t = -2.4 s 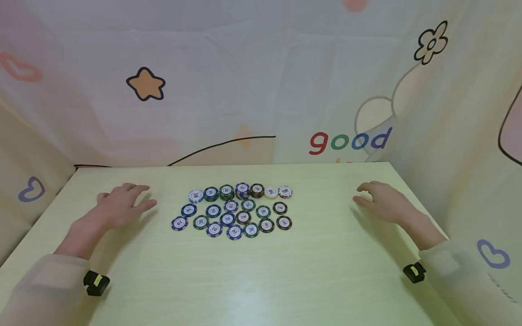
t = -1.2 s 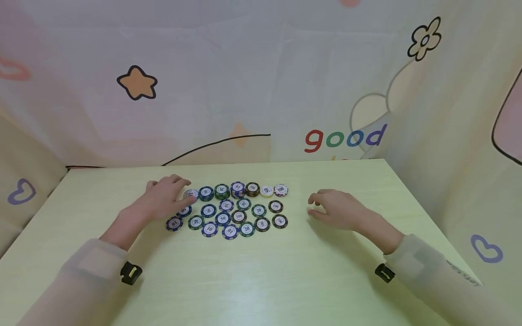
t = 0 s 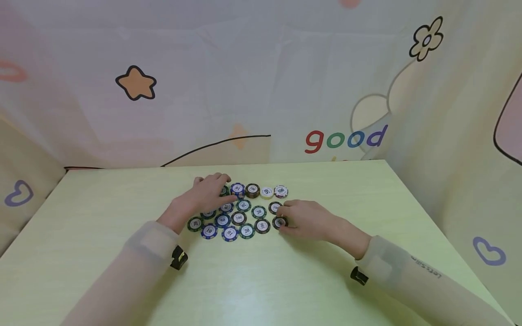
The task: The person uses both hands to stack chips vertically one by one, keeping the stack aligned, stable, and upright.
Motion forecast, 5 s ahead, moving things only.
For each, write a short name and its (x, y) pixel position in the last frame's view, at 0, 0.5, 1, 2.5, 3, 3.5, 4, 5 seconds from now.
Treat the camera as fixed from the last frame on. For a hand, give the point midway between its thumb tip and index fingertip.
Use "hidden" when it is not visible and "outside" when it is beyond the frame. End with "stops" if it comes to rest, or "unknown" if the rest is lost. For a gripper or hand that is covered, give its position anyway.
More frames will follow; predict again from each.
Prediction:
brown poker chip: (280, 222) (280, 222) (280, 222) (276, 208) (267, 197) (260, 192) (257, 191) (254, 189)
left hand: (237, 187) (246, 186) (250, 188) stops
right hand: (280, 223) (278, 222) (277, 223) (276, 207) (267, 197) (261, 193) stops

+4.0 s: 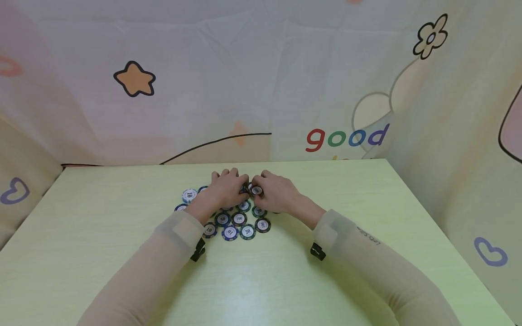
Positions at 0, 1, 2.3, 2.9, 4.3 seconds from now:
right hand: (258, 190) (261, 190) (261, 188) (273, 197) (277, 204)

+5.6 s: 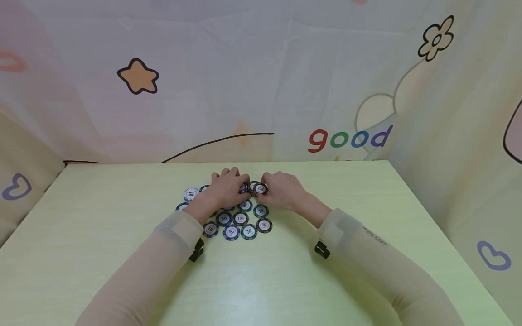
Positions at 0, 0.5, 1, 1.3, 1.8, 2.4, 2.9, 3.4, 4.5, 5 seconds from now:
brown poker chip: (264, 225) (264, 225) (264, 225) (264, 225) (264, 225) (264, 225) (264, 225) (265, 221) (266, 215) (267, 214)
right hand: (264, 189) (260, 188) (262, 188) (262, 188) (260, 187) (262, 188) (269, 211) stops

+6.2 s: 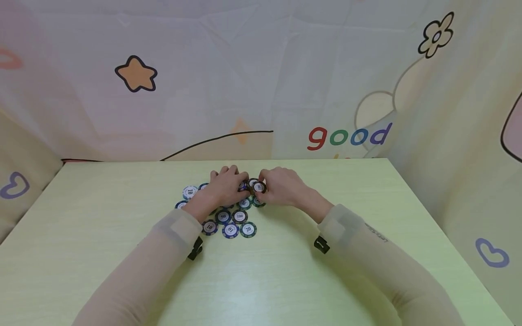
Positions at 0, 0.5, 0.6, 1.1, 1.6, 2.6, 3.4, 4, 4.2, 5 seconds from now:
left hand: (252, 185) (252, 185) (251, 185) (251, 185) (252, 186) (250, 185) (237, 187) (229, 187) (227, 187) (224, 188)
right hand: (261, 187) (259, 185) (258, 185) (259, 184) (260, 185) (265, 189) (264, 199) (262, 202) stops

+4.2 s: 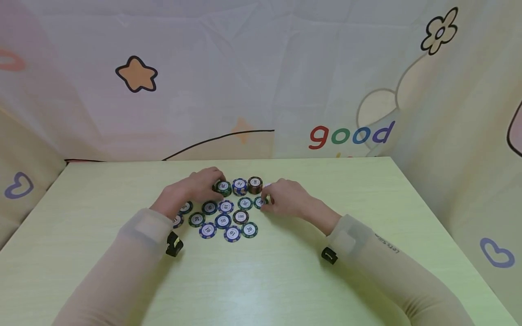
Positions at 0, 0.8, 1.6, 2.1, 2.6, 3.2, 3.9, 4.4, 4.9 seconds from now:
green poker chip: (260, 203) (261, 204) (246, 197) (230, 192) (224, 191) (223, 188) stops
right hand: (264, 202) (265, 204) (250, 196) (236, 194) (232, 192) (230, 188) (231, 189) (234, 189) (247, 212)

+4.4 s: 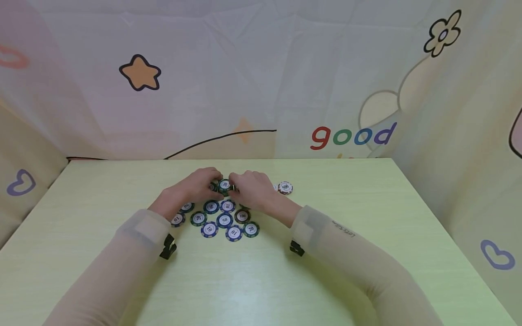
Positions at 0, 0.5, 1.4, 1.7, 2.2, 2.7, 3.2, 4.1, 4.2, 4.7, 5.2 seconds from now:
green poker chip: (251, 229) (251, 229) (261, 216) (261, 214) (261, 212) (259, 212) (252, 201) (232, 190) (230, 189) (227, 188) (225, 187)
right hand: (236, 189) (249, 212) (265, 210) (265, 211) (266, 213) (267, 211) (257, 201) (238, 191) (237, 191) stops

